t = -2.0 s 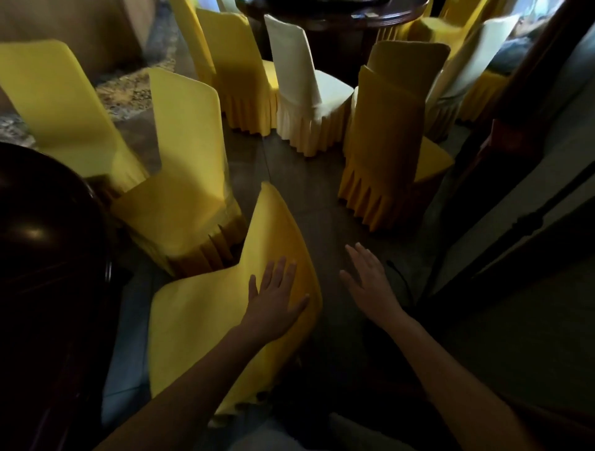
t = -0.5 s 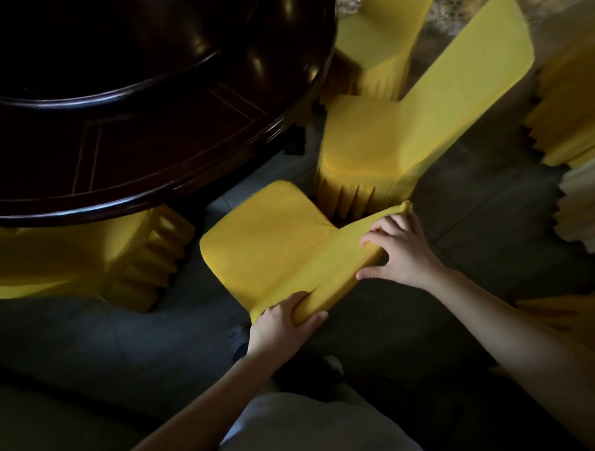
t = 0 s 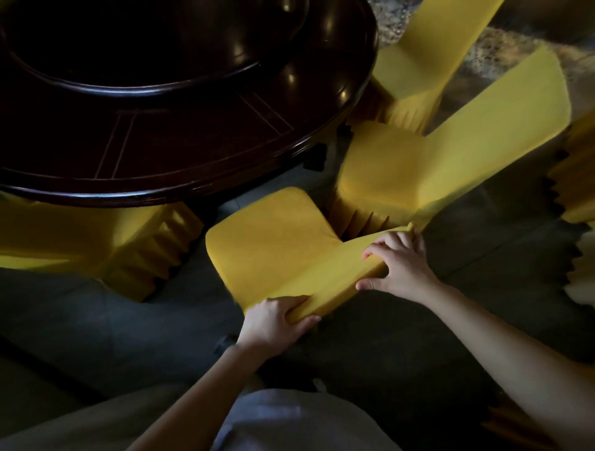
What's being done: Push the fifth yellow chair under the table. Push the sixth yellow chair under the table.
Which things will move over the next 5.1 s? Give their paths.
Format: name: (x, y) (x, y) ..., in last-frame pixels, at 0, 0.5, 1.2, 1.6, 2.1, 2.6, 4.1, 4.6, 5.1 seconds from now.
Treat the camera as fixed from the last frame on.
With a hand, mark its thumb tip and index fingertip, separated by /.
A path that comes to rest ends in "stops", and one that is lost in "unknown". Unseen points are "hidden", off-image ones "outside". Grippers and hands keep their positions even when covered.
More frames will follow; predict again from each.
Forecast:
yellow covered chair: (297, 260) (271, 233) (269, 213) (272, 215) stops
left hand: (317, 314)/(306, 292) (273, 250)/(263, 240) (251, 197)/(244, 197) (250, 196)/(248, 194) (253, 205)/(252, 180) (388, 173)/(382, 136) outside outside (575, 83)/(558, 54)
right hand: (356, 283)/(364, 257) (310, 226)/(324, 209) (286, 182)/(299, 170) (284, 180)/(300, 167) (285, 192)/(296, 167) (394, 177)/(408, 155) outside outside (570, 55)/(557, 44)

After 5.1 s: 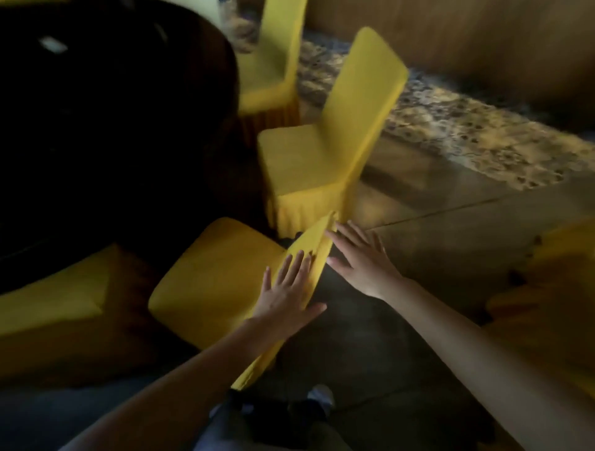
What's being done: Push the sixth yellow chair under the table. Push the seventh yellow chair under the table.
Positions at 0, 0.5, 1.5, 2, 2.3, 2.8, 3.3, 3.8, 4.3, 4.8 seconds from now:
yellow covered chair: (256, 293) (248, 288) (256, 292) (238, 280) (224, 262) (210, 246) (205, 243) (210, 235) (290, 140) (290, 140)
left hand: (325, 301)/(309, 250) (293, 310)/(277, 290) (271, 341)/(254, 319) (223, 325)/(202, 315) unknown
right hand: (325, 256)/(325, 228) (297, 288)/(298, 263) (313, 296)/(308, 265) (285, 276)/(280, 256) (261, 240)/(257, 225) (242, 209)/(236, 200) (241, 206)/(233, 193) (242, 200)/(233, 189) (310, 146)/(303, 123) (424, 112)/(429, 88)

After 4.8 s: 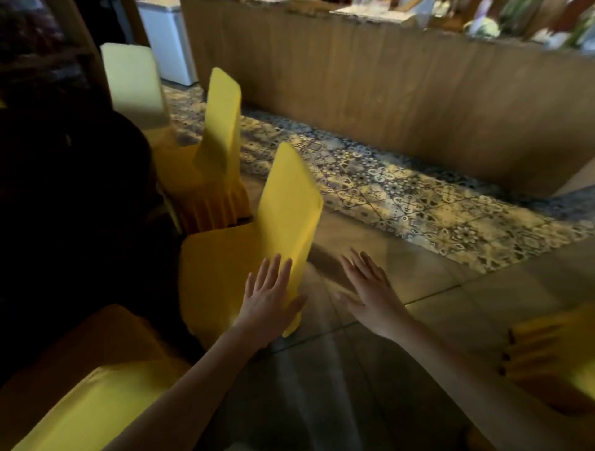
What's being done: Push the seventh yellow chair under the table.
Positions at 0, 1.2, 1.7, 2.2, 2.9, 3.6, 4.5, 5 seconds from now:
yellow covered chair: (256, 251) (256, 251) (256, 251) (258, 249) (267, 245) (229, 240) (203, 236) (205, 239)
left hand: (307, 290)/(290, 253) (336, 168)/(324, 151) (300, 171)/(279, 163) (315, 179)/(292, 188) (325, 179)/(306, 198) (273, 167)/(257, 192) (232, 160)/(225, 188) (230, 162)/(224, 187)
right hand: (334, 290)/(341, 252) (347, 180)/(349, 162) (308, 165)/(297, 153) (311, 156)/(294, 166) (323, 163)/(308, 168) (269, 160)/(260, 160) (229, 154)/(220, 153) (231, 152)/(221, 149)

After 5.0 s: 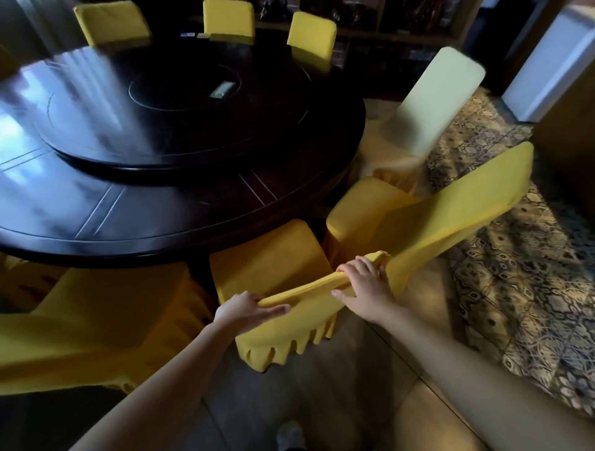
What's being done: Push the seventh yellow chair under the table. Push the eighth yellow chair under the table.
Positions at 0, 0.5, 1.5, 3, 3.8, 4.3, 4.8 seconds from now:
yellow covered chair: (284, 293) (294, 279) stops
yellow covered chair: (414, 223) (414, 223) (414, 223) (414, 223) (418, 216) (415, 212) (390, 198)
left hand: (294, 308)/(267, 317) (335, 285)/(337, 263) (569, 237)/(563, 204) (515, 164)/(494, 149) (548, 171)/(506, 181) (539, 172)/(495, 180) (484, 157)/(459, 159)
right hand: (332, 288)/(337, 267) (364, 284)/(363, 254) (572, 256)/(586, 231) (519, 152)/(504, 145) (539, 163)/(513, 163) (525, 162)/(511, 159) (480, 142)/(465, 139)

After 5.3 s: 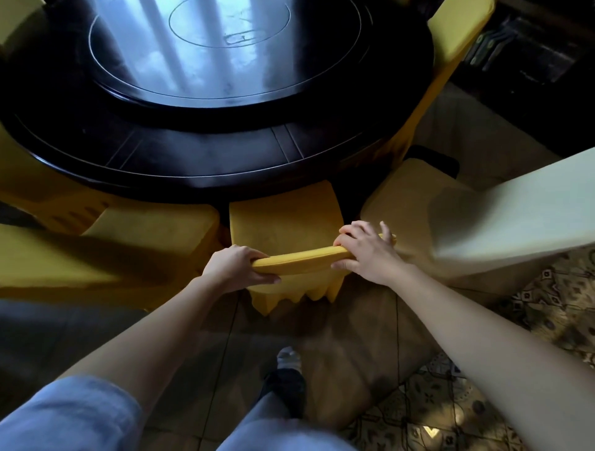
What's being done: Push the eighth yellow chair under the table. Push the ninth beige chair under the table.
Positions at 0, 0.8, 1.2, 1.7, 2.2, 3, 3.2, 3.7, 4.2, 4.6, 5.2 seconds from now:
beige covered chair: (456, 223) (456, 223) (456, 223) (456, 223) (456, 223) (456, 223) (456, 223) (456, 223) (462, 216) (464, 219) (438, 208)
left hand: (281, 277)/(273, 256) (282, 254)/(274, 252) (316, 245)/(304, 257) (429, 253)/(429, 227) outside/(593, 208) outside outside outside outside/(594, 184) outside (589, 177)/(557, 178)
right hand: (333, 261)/(334, 245) (327, 261)/(333, 239) (335, 254)/(338, 234) (435, 245)/(447, 223) outside outside outside outside outside outside outside/(585, 139)

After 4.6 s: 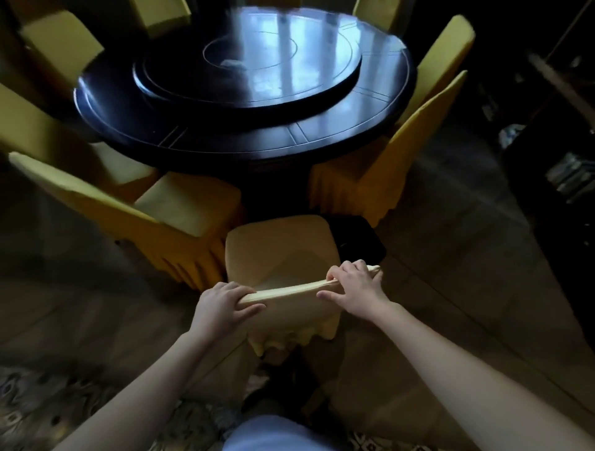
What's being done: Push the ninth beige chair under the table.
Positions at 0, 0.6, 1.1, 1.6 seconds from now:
beige covered chair: (288, 284) (284, 262) (290, 230) (296, 221)
left hand: (265, 303)/(257, 293) (263, 261)/(256, 251) (268, 205)/(263, 200) (286, 184)/(279, 184)
right hand: (316, 291)/(329, 281) (310, 244)/(321, 238) (309, 194)/(320, 193) (324, 176)/(333, 173)

